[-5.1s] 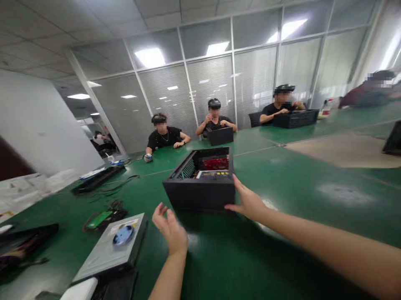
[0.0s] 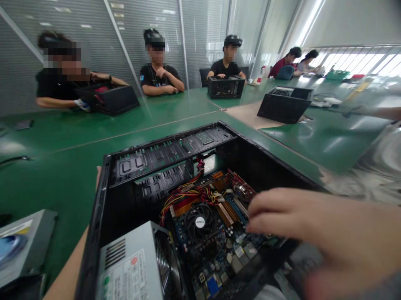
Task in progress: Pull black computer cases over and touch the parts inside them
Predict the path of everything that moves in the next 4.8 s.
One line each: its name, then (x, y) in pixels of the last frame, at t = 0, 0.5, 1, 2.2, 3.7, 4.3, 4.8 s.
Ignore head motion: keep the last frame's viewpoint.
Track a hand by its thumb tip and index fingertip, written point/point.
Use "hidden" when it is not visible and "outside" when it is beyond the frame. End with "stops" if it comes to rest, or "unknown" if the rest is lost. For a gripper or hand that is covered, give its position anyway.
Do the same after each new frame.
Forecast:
black computer case with drive bays and silver power supply: hidden hidden (123, 182) (123, 110) stops
black computer case with light blue fan: (285, 106) (285, 106) (285, 106) (285, 106) (285, 106) (285, 106) (263, 117)

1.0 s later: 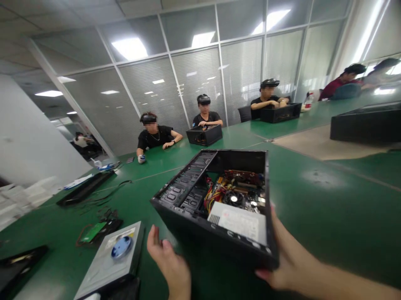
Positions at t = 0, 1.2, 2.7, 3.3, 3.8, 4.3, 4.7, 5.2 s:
black computer case with drive bays and silver power supply: (216, 204) (216, 154) stops
black computer case with light blue fan: (367, 123) (367, 123) (367, 123) (367, 123) (334, 143) (331, 148) (346, 191) outside
left hand: (167, 239)/(158, 228) (190, 228)/(196, 225) (212, 226)/(210, 223) (214, 225)/(211, 223) (220, 225)/(217, 224) (218, 224)/(214, 223) (214, 217)/(210, 217) (204, 217)/(206, 212)
right hand: (252, 256)/(262, 201) (291, 265)/(281, 250) (288, 183)/(265, 187) (261, 209)/(257, 195) (314, 144)/(324, 134) (316, 147)/(325, 144) (336, 207)/(343, 192) outside

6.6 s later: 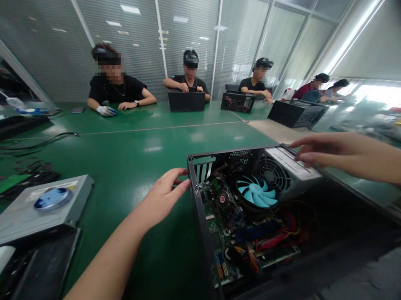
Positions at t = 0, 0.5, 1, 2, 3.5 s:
black computer case with light blue fan: (276, 221) (285, 216) (167, 128) (200, 108) (200, 108)
left hand: (186, 184)/(187, 174) (199, 273)/(193, 199) (187, 214)/(188, 195) (172, 185)/(166, 186) (174, 183)/(166, 181)
right hand: (304, 157)/(289, 149) (317, 188)/(301, 175) (195, 143)/(184, 149) (205, 188)/(202, 188) (264, 157)/(262, 141)

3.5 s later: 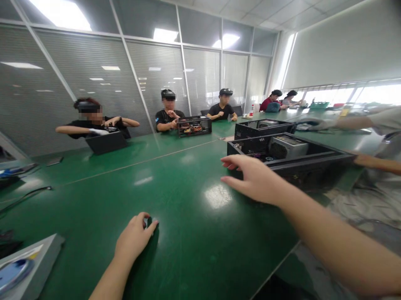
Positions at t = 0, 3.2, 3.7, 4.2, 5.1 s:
black computer case with small red card and yellow-labelled power supply: (291, 164) (189, 265) (158, 243) (113, 210) (124, 147)
right hand: (222, 178)/(220, 163) (223, 206)/(222, 204) (207, 229)/(199, 211) (177, 236)/(160, 247) (201, 201)/(197, 197)

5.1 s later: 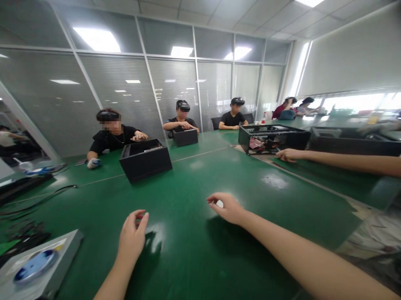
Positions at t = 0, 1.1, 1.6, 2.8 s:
black computer case with red-fan graphics card: (351, 143) (351, 143) (351, 143) (275, 163)
left hand: (148, 215)/(145, 213) (160, 219)/(158, 220) stops
right hand: (212, 208)/(208, 204) (219, 200)/(217, 202) (218, 203)/(216, 205) (233, 158)/(241, 156)

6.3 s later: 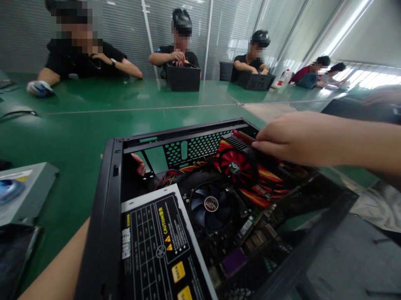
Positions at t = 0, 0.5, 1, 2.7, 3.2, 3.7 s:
black computer case with drive bays and silver power supply: (308, 84) (308, 84) (308, 84) (300, 121) (246, 148) (209, 149)
black computer case with red-fan graphics card: (207, 212) hidden (134, 148) (100, 29) stops
right hand: (248, 149)/(263, 154) (269, 168)/(279, 171) (174, 220)/(152, 208) (248, 98)/(250, 95) (267, 177)/(243, 154) (311, 121)/(290, 127)

